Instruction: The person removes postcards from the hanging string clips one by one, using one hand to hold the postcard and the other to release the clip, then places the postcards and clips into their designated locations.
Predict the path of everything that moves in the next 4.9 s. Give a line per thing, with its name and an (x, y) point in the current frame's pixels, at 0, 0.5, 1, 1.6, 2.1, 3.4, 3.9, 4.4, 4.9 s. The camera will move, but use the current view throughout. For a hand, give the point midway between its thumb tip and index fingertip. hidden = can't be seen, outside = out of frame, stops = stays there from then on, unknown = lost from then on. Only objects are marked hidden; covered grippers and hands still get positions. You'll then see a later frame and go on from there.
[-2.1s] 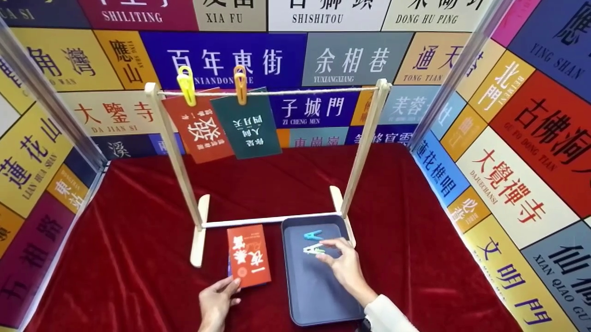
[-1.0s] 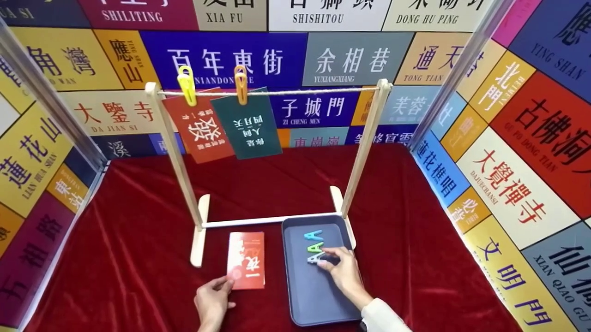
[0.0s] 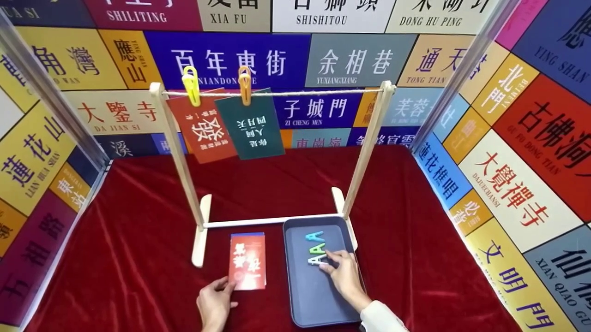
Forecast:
left hand: (238, 274) (239, 275) (239, 275) (237, 269) (241, 260) (243, 238) (244, 231) (244, 221) (243, 210)
right hand: (329, 253) (329, 253) (329, 253) (330, 252) (327, 248) (322, 231) (321, 224) (320, 214) (314, 207)

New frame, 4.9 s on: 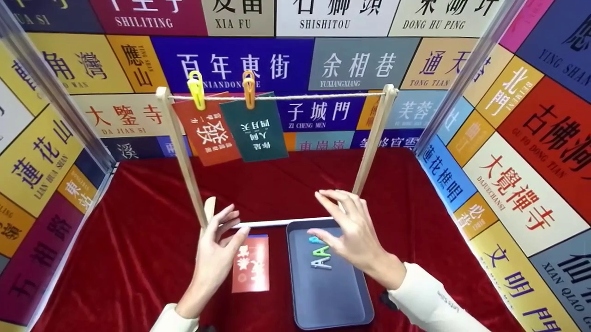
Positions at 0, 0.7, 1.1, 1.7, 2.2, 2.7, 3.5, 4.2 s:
left hand: (247, 212) (248, 202) (246, 196) (242, 185) (241, 177) (240, 169) (241, 160) (240, 150)
right hand: (317, 210) (311, 194) (310, 183) (304, 172) (299, 158) (290, 147) (271, 122) (263, 99)

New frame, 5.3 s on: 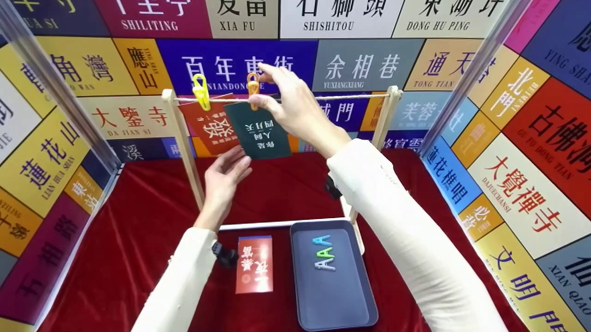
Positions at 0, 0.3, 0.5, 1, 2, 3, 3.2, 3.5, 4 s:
dark green postcard: (259, 129) (258, 130) (258, 130) (257, 132) (259, 139) (264, 147) (264, 148) stops
orange clothespin: (253, 91) (254, 91) (253, 91) (253, 91) (255, 91) (265, 88) (270, 89) (279, 92) (283, 96)
left hand: (252, 149) (255, 150) (258, 150) (258, 151) (258, 157) (260, 166) (261, 166) (261, 169) (260, 171)
right hand: (260, 79) (257, 77) (255, 77) (255, 75) (256, 77) (269, 77) (276, 78) (285, 78) (292, 84)

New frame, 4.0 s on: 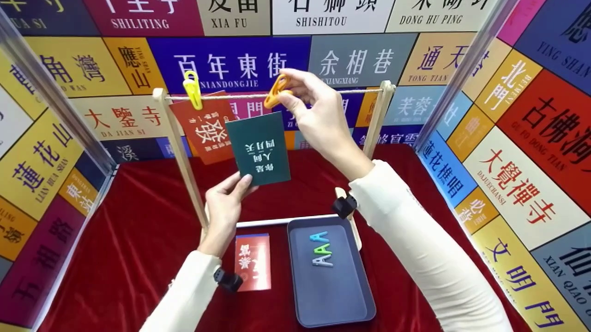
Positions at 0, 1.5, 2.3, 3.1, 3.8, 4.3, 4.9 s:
dark green postcard: (260, 149) (255, 172) (251, 180) (252, 193) (253, 205) (255, 210) (258, 219)
orange clothespin: (275, 92) (290, 129) (306, 148) (316, 172) (317, 189) (317, 196) (319, 208)
left hand: (255, 169) (249, 191) (245, 200) (244, 212) (246, 224) (247, 226) (250, 235)
right hand: (284, 80) (304, 123) (320, 142) (330, 164) (332, 185) (333, 191) (334, 203)

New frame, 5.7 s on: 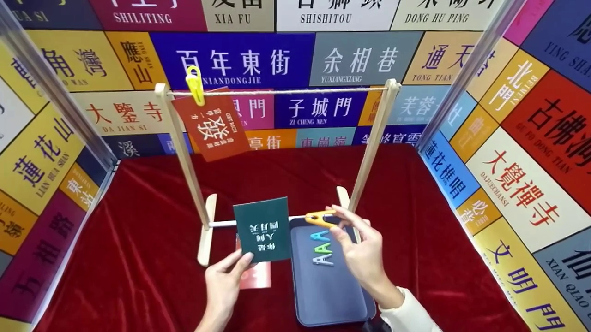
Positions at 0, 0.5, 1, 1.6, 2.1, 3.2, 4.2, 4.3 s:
dark green postcard: (263, 231) (263, 236) (262, 241) (261, 247) (261, 250) (262, 258) (260, 266) (259, 266)
orange clothespin: (322, 219) (320, 227) (320, 232) (320, 240) (319, 244) (322, 258) (322, 267) (323, 267)
left hand: (255, 246) (255, 251) (255, 256) (256, 261) (255, 265) (255, 272) (252, 278) (251, 277)
right hand: (335, 213) (334, 220) (333, 225) (333, 233) (333, 238) (338, 252) (336, 263) (337, 263)

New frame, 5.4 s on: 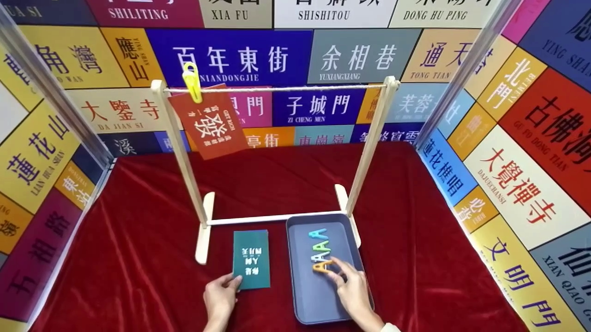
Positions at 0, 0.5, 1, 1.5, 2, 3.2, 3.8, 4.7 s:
left hand: (244, 270) (240, 270) (241, 270) (240, 271) (239, 271) (237, 248) (233, 229) (215, 192)
right hand: (336, 262) (336, 260) (337, 260) (336, 261) (337, 262) (329, 245) (322, 226) (305, 196)

